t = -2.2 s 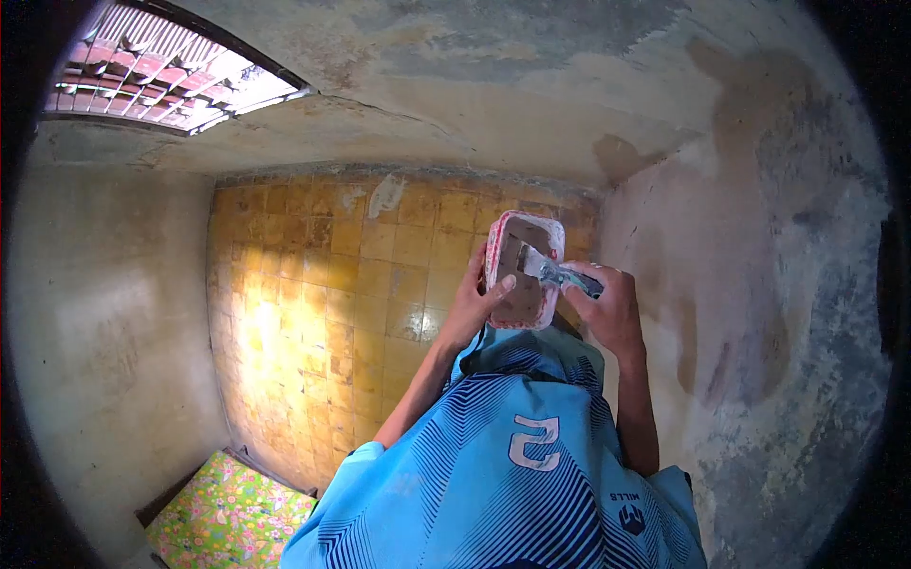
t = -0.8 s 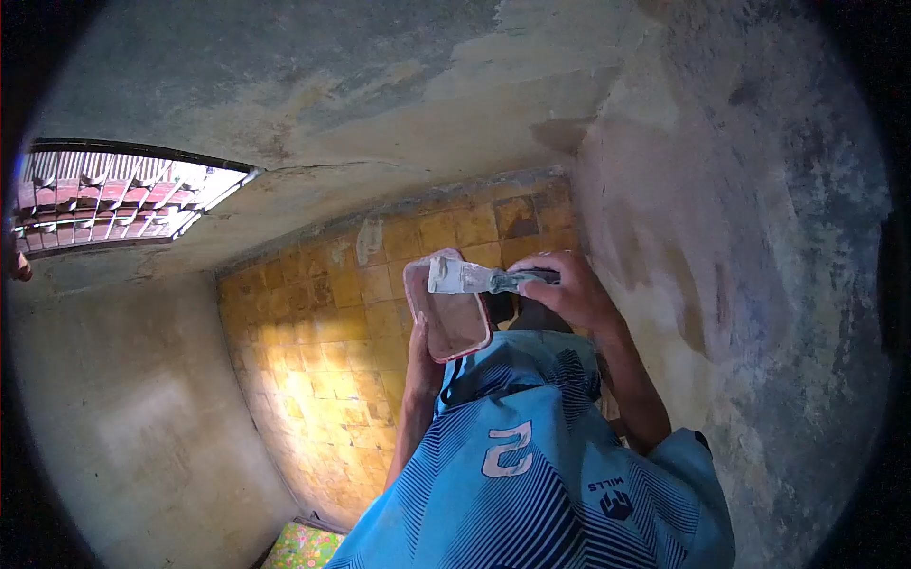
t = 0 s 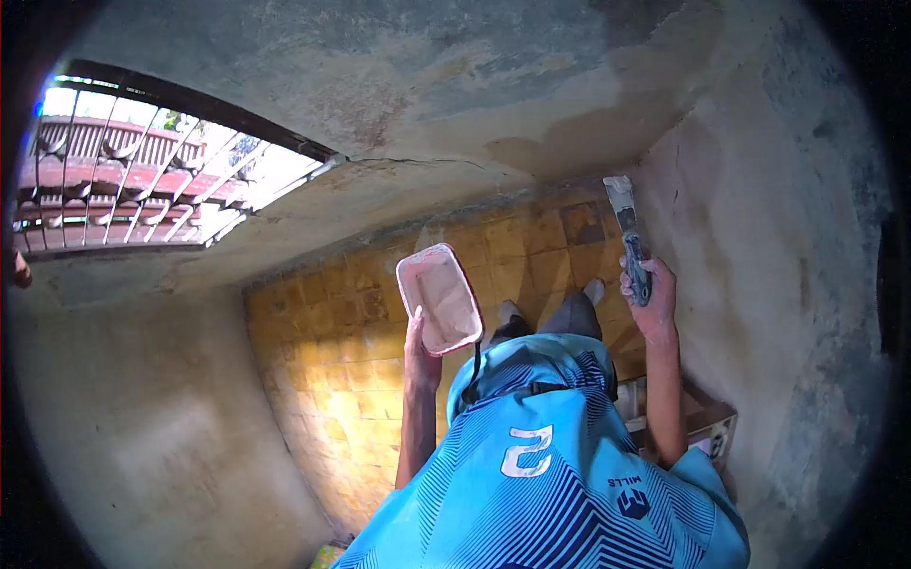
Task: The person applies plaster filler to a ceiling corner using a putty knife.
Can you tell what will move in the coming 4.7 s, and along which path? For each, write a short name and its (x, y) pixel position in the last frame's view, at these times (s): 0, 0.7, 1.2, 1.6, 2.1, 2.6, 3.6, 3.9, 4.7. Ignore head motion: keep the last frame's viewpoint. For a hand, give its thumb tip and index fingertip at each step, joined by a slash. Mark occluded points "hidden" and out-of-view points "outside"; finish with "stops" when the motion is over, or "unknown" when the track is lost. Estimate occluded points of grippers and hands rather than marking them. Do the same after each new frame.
red and white plaster tub: (440, 299) (394, 259) (409, 292) (521, 323) (585, 289) stops
green-handled putty knife: (629, 238) (551, 174) (528, 175) (552, 174) (578, 193) (569, 175) (563, 181) (561, 177) (556, 177)
left hand: (418, 313)/(429, 294) (370, 274)/(388, 261) (400, 312)/(406, 296) (525, 341)/(525, 334) (585, 303)/(578, 303) stops
right hand: (647, 262)/(633, 253) (571, 195)/(559, 185) (547, 185)/(541, 177) (564, 174)/(560, 173) (584, 195)/(583, 193) (576, 176)/(576, 173) (569, 183)/(573, 181) stops

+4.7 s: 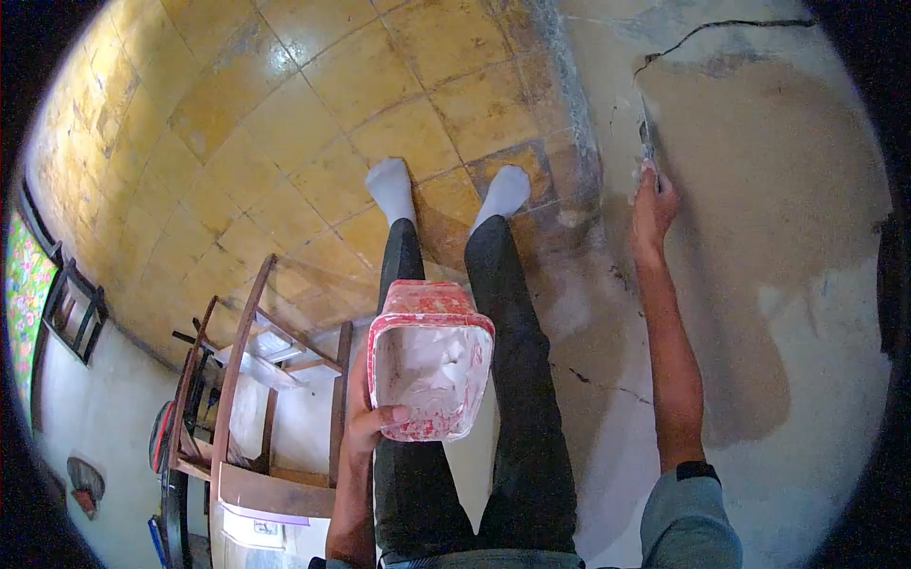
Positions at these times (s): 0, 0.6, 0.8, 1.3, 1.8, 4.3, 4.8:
green-handled putty knife: (648, 145) (639, 149) (632, 161) (631, 168) (628, 156) (644, 142) (638, 133)
right hand: (649, 167)/(644, 168) (638, 164)/(632, 166) (628, 176)/(621, 177) (629, 177)/(624, 180) (625, 168)/(621, 171) (632, 176)/(635, 169) (626, 155)/(627, 154)

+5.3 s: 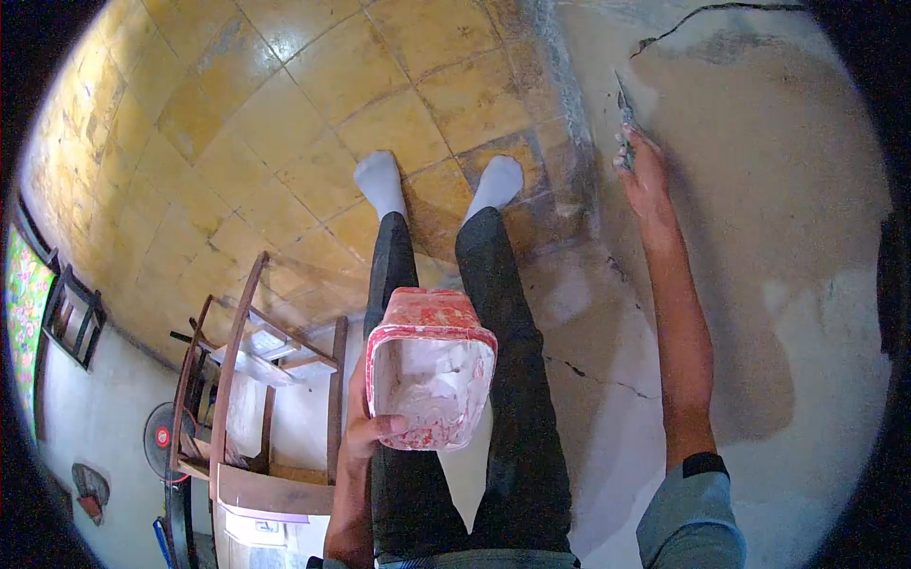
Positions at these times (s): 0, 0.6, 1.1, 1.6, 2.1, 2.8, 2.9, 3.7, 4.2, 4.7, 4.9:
green-handled putty knife: (626, 119) (614, 122) (625, 147) (639, 158) (622, 133) (650, 123) (659, 140) (643, 114) (648, 135) (651, 137) (636, 110)
left hand: (402, 424)/(388, 343) (403, 424)/(384, 344) (376, 421)/(360, 375) (387, 421)/(370, 369) (389, 420)/(373, 367) (392, 413)/(376, 355) (391, 415)/(375, 357) (390, 421)/(378, 362) stops
right hand: (629, 131)/(622, 131) (616, 134)/(612, 134) (629, 165)/(622, 164) (640, 176)/(635, 175) (622, 144)/(617, 144) (645, 156)/(646, 146) (650, 168)/(648, 159) (643, 154)/(639, 141) (652, 160)/(646, 152) (656, 164)/(648, 154) (643, 143)/(637, 134)

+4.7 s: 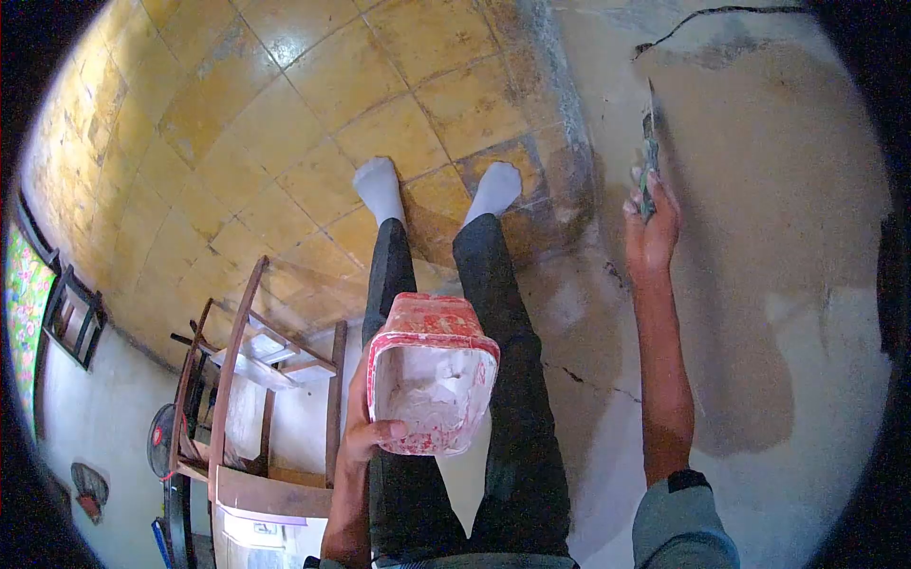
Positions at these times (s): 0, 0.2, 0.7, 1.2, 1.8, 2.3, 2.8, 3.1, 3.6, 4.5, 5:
red and white plaster tub: (433, 376) (433, 374) (434, 376) (434, 376) (449, 331) (420, 328) (356, 307) (402, 294) (462, 241) (428, 211) (333, 267)
green-handled putty knife: (649, 148) (634, 121) (638, 141) (641, 108) (630, 246) (579, 369) (675, 389) (690, 504) (658, 465) (607, 406) (644, 245)
left hand: (389, 427)/(379, 369) (389, 429)/(379, 370) (390, 428)/(380, 367) (389, 429)/(379, 364) (415, 379)/(398, 286) (350, 417)/(346, 220) (263, 412)/(296, 199) (393, 378)/(319, 177) (489, 308)/(371, 204) (448, 246)/(365, 179) (286, 292)/(298, 235)
right hand: (654, 175)/(646, 165) (641, 154)/(636, 145) (656, 170)/(640, 161) (650, 137)/(642, 126) (628, 320)/(648, 280) (642, 424)/(639, 416) (704, 453)/(715, 443) (725, 532)/(750, 530) outside/(469, 566) (697, 427)/(699, 333) (681, 293)/(672, 266)

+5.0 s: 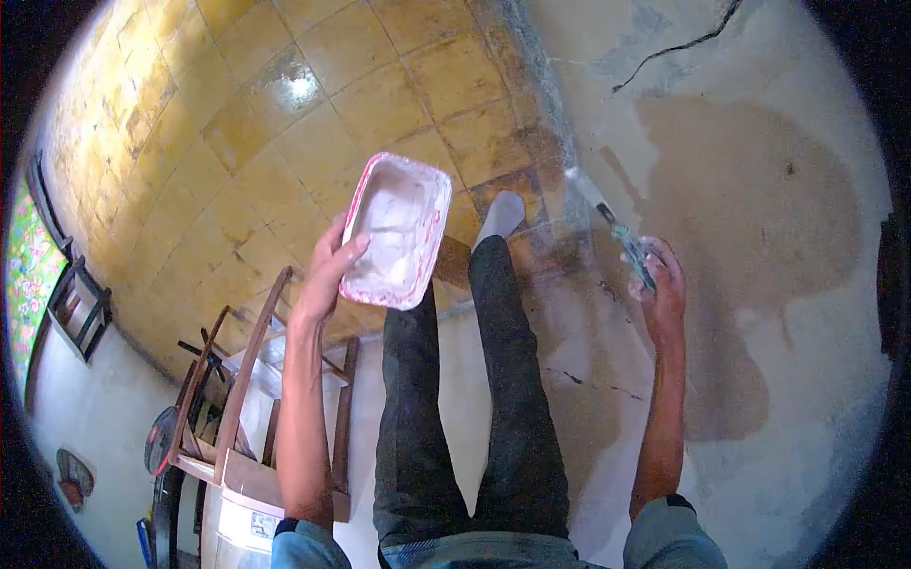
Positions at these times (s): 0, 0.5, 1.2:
red and white plaster tub: (396, 232) (414, 265) (411, 269)
green-handled putty knife: (615, 228) (614, 144) (617, 148)
left hand: (366, 238)/(365, 212) (390, 272)/(381, 249) (385, 276)/(377, 254)
right hand: (646, 259)/(638, 242) (612, 183)/(625, 163) (613, 180)/(625, 160)

